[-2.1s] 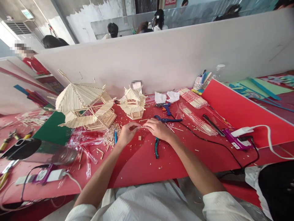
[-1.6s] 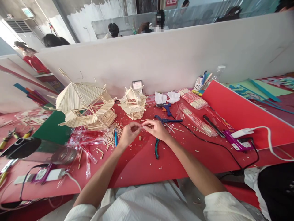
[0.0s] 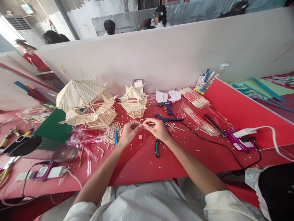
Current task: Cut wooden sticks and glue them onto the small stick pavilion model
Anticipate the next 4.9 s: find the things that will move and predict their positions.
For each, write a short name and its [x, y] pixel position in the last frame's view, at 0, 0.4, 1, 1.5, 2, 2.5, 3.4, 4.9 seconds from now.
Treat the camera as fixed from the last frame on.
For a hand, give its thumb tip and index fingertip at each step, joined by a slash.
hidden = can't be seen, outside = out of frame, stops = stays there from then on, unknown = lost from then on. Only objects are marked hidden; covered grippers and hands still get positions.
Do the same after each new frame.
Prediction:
blue cutting pliers: [166, 120] [166, 120] [166, 120] [163, 121] [160, 119] [145, 124] [141, 129] [156, 119]
thin wooden stick: [142, 125] [142, 125] [142, 125] [138, 123] [135, 119] [132, 117] [132, 118] hidden
left hand: [143, 126]/[142, 126] [144, 126]/[142, 128] [141, 125]/[141, 127] [137, 123]/[137, 125] [134, 120]/[133, 122] [131, 117]/[131, 118] [134, 118]/[133, 120] [144, 134]/[145, 135]
right hand: [143, 125]/[143, 125] [143, 125]/[142, 126] [144, 125]/[142, 124] [159, 126]/[164, 117] [158, 122]/[162, 117] [146, 125]/[146, 130] [140, 125]/[139, 129] [154, 120]/[152, 119]

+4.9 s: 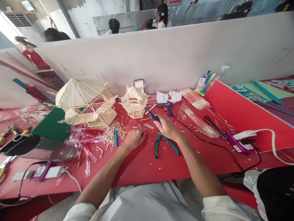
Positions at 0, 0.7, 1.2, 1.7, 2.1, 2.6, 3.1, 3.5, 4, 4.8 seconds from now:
blue cutting pliers: [157, 120] [148, 128] [148, 127] [148, 127] [158, 119] [167, 120] [172, 123] stops
left hand: [144, 134]/[145, 135] [138, 129]/[143, 124] [136, 127]/[142, 124] [139, 128]/[143, 124] [139, 128]/[142, 127] [145, 132]/[148, 133] unknown
right hand: [154, 121]/[152, 120] [146, 130]/[150, 128] [143, 129]/[148, 125] [143, 129]/[148, 127] [153, 120]/[158, 119] [161, 121]/[167, 117] [153, 125]/[154, 123] [148, 127]/[148, 128] [150, 123]/[149, 123] [151, 121]/[149, 121]

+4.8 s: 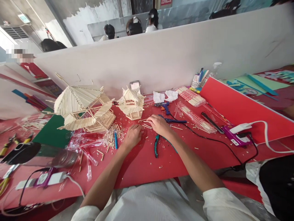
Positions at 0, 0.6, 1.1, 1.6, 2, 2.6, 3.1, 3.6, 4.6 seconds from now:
left hand: [141, 131]/[143, 131] [128, 129]/[131, 130] [117, 128]/[118, 130] [132, 127]/[135, 126] [140, 128]/[140, 128] [140, 128]/[142, 127] [140, 128]/[140, 124] [138, 129]/[141, 128] [134, 129]/[136, 131]
right hand: [149, 122]/[147, 122] [150, 120]/[147, 121] [149, 122]/[147, 123] [143, 126]/[142, 127] [142, 126]/[140, 127] stops

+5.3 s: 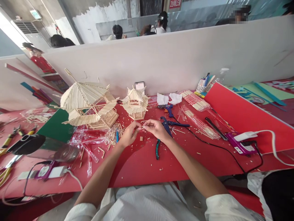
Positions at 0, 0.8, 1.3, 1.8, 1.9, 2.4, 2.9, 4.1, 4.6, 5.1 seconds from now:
left hand: [140, 128]/[141, 129] [135, 124]/[135, 124] [141, 128]/[143, 128] [142, 128]/[142, 128] [142, 128]/[142, 128] [142, 128]/[141, 128] [142, 128]/[142, 126] [143, 127]/[143, 126] [144, 128]/[143, 127] [143, 130]/[141, 129]

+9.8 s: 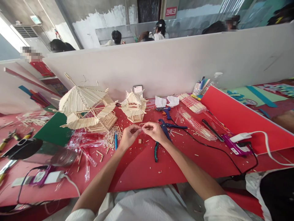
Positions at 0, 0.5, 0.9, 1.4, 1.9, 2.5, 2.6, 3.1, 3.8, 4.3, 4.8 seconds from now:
blue cutting pliers: [168, 126] [168, 126] [168, 126] [168, 124] [149, 134] [138, 136] [138, 136] [138, 136] [139, 136] [139, 136] [146, 128]
thin wooden stick: [142, 128] [141, 129] [139, 127] [137, 125] [135, 123] [131, 124] [131, 124] [131, 124] [132, 124] [132, 123] hidden
left hand: [143, 131]/[142, 130] [143, 131]/[142, 131] [138, 128]/[137, 128] [136, 126]/[135, 126] [133, 124]/[132, 124] [134, 124]/[133, 125] [134, 124]/[133, 125] [134, 125]/[134, 126] [134, 125]/[134, 126] [132, 124]/[132, 125] [136, 139]/[138, 139]
right hand: [142, 129]/[142, 130] [142, 130]/[142, 129] [160, 129]/[164, 119] [167, 127]/[170, 123] [147, 131]/[146, 134] [139, 133]/[135, 129] [139, 133]/[135, 129] [138, 133]/[134, 131] [139, 133]/[134, 132] [140, 132]/[136, 131] [149, 126]/[148, 132]

